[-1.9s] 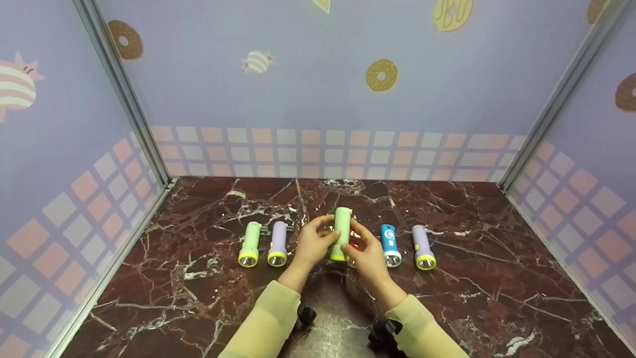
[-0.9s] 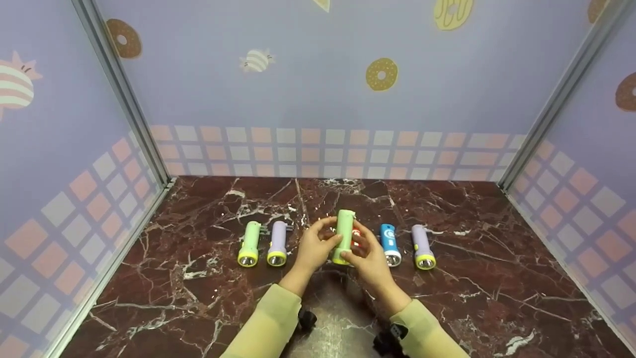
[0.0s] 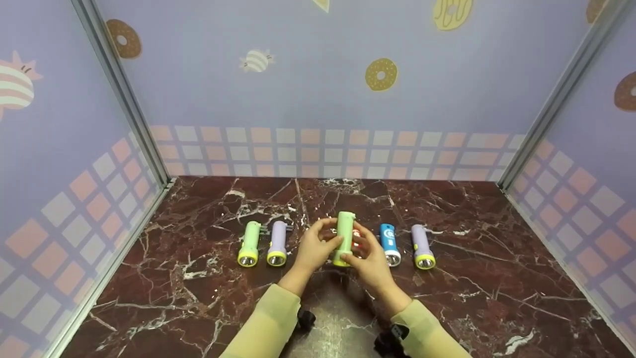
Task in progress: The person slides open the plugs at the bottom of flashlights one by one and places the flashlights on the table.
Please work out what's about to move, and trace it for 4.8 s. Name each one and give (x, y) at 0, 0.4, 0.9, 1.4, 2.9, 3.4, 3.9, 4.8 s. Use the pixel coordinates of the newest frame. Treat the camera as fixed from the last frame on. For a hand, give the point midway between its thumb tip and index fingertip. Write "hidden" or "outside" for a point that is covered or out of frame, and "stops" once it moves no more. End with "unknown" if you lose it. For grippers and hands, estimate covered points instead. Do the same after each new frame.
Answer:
green flashlight: (344, 239) (341, 240) (335, 244) stops
right hand: (343, 235) (342, 236) (337, 239) (335, 241) stops

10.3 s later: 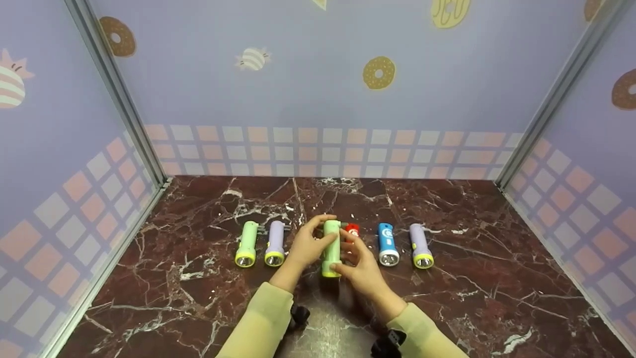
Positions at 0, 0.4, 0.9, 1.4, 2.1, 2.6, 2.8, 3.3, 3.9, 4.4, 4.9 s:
green flashlight: (332, 249) (333, 246) (336, 245) (336, 244) (333, 240) (330, 239) (330, 240) (328, 240) (317, 240) (312, 239) (307, 239)
left hand: (333, 222) (332, 220) (334, 222) (333, 223) (327, 219) (324, 218) (324, 219) (323, 220) (313, 220) (308, 220) (302, 220)
right hand: (331, 244) (334, 242) (337, 241) (336, 239) (335, 240) (333, 241) (333, 242) (330, 244) (320, 241) (314, 239) (309, 238)

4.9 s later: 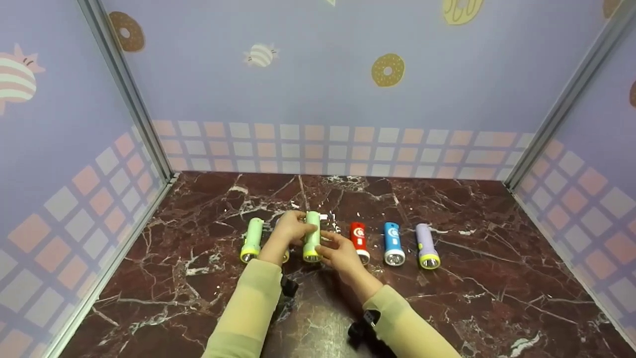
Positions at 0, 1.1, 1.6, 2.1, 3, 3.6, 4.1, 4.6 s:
left hand: (308, 218) (307, 228) (307, 229) (306, 227) (307, 228) (304, 223) (308, 211) (319, 207)
right hand: (315, 236) (311, 239) (310, 239) (311, 239) (313, 238) (316, 233) (326, 224) (344, 217)

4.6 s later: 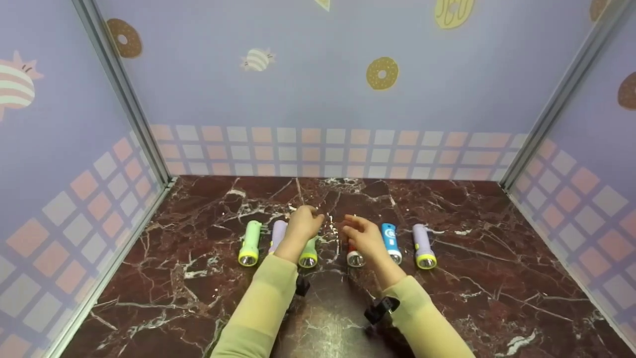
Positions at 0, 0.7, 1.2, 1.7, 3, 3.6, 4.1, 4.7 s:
red flashlight: (355, 245) (355, 245) (355, 244) (354, 244) (349, 236) (346, 234) stops
left hand: (317, 209) (339, 218) (348, 228) (349, 234) (343, 221) (339, 219) stops
right hand: (341, 218) (357, 222) (359, 228) (356, 233) (354, 230) (347, 227) stops

